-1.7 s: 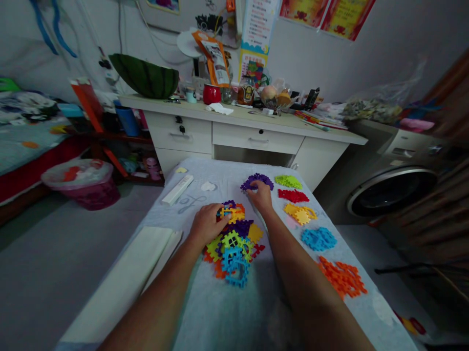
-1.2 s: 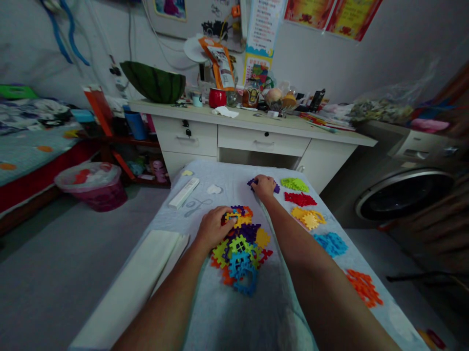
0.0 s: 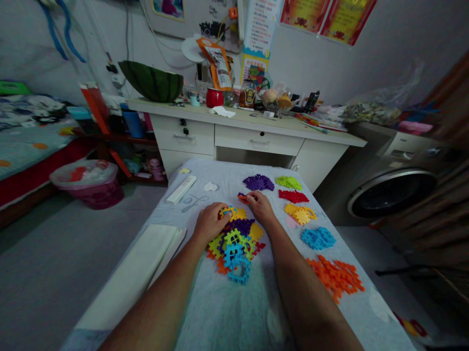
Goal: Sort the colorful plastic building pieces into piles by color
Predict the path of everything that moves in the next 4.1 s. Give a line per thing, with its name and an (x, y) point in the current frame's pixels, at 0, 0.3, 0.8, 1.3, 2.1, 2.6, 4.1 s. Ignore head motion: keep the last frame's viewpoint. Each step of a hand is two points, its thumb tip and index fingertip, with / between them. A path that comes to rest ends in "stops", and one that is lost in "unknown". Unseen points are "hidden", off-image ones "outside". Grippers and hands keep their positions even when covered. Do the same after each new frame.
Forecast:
small purple square frame piece: (243, 196) (237, 200) (259, 192) hidden hidden hidden hidden
orange plastic piece: (239, 208) (239, 208) (239, 208) (239, 208) (244, 193) (309, 224) (335, 277)
right hand: (247, 196)/(246, 199) (243, 199)/(242, 203) (261, 190)/(260, 191) (255, 192)/(254, 189) (249, 196)/(246, 199) (307, 227)/(306, 224) (329, 278)/(322, 264)

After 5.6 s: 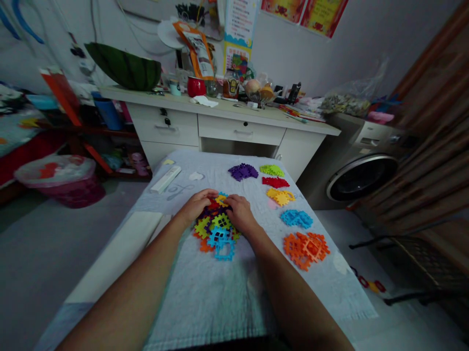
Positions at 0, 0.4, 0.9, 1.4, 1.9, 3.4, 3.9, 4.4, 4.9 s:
yellow square frame piece: (221, 201) (227, 200) (245, 196) (291, 193) (283, 197) stops
light blue square frame piece: (222, 196) (222, 196) (222, 196) (222, 196) (222, 196) (241, 186) (285, 208) (286, 216) hidden
left hand: (210, 204)/(219, 195) (211, 203)/(215, 194) (219, 237)/(215, 201) (221, 240)/(217, 204) (222, 231)/(217, 205) (214, 212)/(213, 204) stops
right hand: (228, 210)/(221, 202) (237, 201)/(232, 197) (250, 193)/(252, 191) (296, 192)/(298, 192) (291, 194)/(291, 191) (246, 188)/(245, 186) (292, 208)/(288, 206) (296, 221)/(283, 217) (223, 259)/(223, 232)

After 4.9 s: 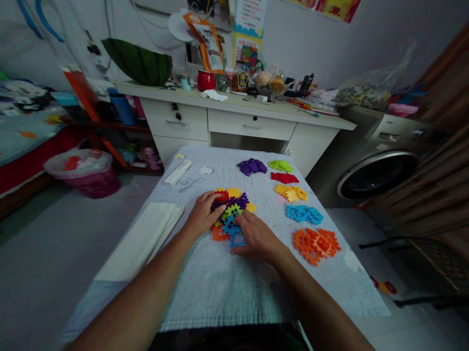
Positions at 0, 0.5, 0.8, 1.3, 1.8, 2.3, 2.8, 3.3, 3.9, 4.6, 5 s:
light blue arch frame piece: (238, 238) (240, 222) (253, 214) (310, 209) (307, 213) (307, 213) (307, 213) (307, 213) (307, 213) hidden hidden
light blue four-pane window piece: (231, 225) (231, 225) (231, 225) (231, 225) (231, 225) (234, 224) (240, 212) (251, 208) (256, 206) (292, 211) (298, 213)
right hand: (233, 250)/(234, 225) (244, 227)/(243, 230) (255, 211)/(254, 219) (311, 201)/(309, 206) (311, 202)/(308, 203) (230, 236)/(231, 213) (241, 221)/(238, 204) (253, 206)/(248, 206) (260, 204)/(260, 198) (296, 208)/(291, 204) (257, 217)/(258, 208)

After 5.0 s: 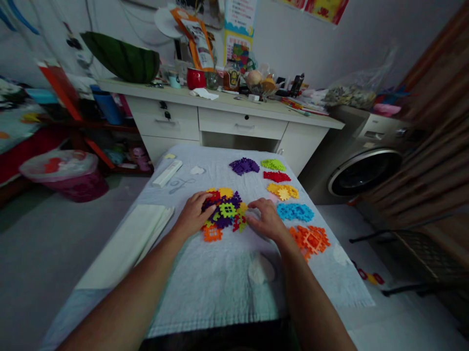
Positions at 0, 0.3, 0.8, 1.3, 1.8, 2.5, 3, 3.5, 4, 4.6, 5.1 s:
lime green plastic piece: (240, 220) (242, 219) (246, 209) (260, 181) (273, 161) (269, 161) hidden hidden hidden hidden hidden
lime green four-pane window piece: (228, 210) (228, 210) (228, 210) (228, 210) (228, 210) (228, 210) (228, 210) (231, 212) (263, 170) (277, 164) (275, 164)
left hand: (214, 205)/(214, 197) (213, 206)/(213, 198) (212, 204)/(212, 197) (213, 202)/(213, 197) (212, 199)/(212, 197) (212, 200)/(212, 197) (208, 199)/(212, 197) (202, 197)/(208, 195) (207, 198)/(210, 197) stops
right hand: (249, 216)/(249, 207) (239, 229)/(241, 213) (247, 214)/(245, 209) (263, 186)/(261, 184) (279, 163)/(277, 160) (274, 166)/(274, 158) (236, 199)/(233, 194) (238, 211)/(236, 207) (265, 170)/(271, 170) (279, 161)/(284, 162) unknown

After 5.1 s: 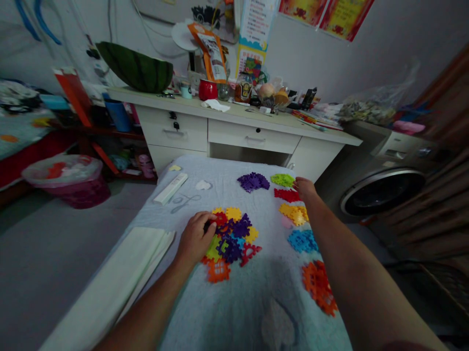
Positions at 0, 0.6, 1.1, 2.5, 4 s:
purple triangular piece: (245, 221) (245, 221) (246, 221) (251, 181) (241, 178)
pile of purple pieces: (254, 181) (254, 181) (254, 181) (248, 182) (237, 180)

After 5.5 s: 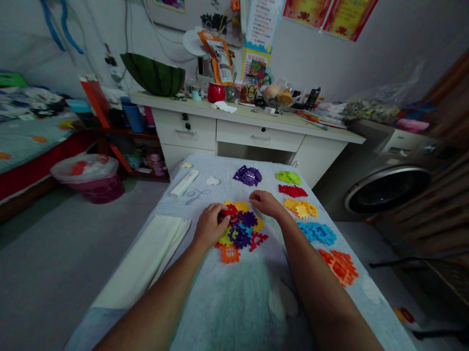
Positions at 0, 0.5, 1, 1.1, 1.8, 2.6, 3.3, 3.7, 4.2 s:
purple gear piece: (249, 219) (251, 218) (260, 188) (262, 182) (255, 178) hidden hidden hidden hidden
small dark purple piece: hidden hidden hidden hidden hidden (241, 210) (265, 180) stops
left hand: (226, 217)/(228, 211) (227, 217)/(229, 211) (226, 217)/(228, 211) (226, 217)/(228, 211) (225, 215)/(227, 209) (216, 217)/(223, 208) stops
right hand: (253, 202)/(249, 201) (254, 216)/(251, 212) (262, 188)/(266, 188) (264, 184)/(268, 184) (260, 186)/(259, 184) (244, 209)/(242, 208) (268, 182)/(266, 181) (265, 186)/(261, 181) (264, 192)/(264, 181)

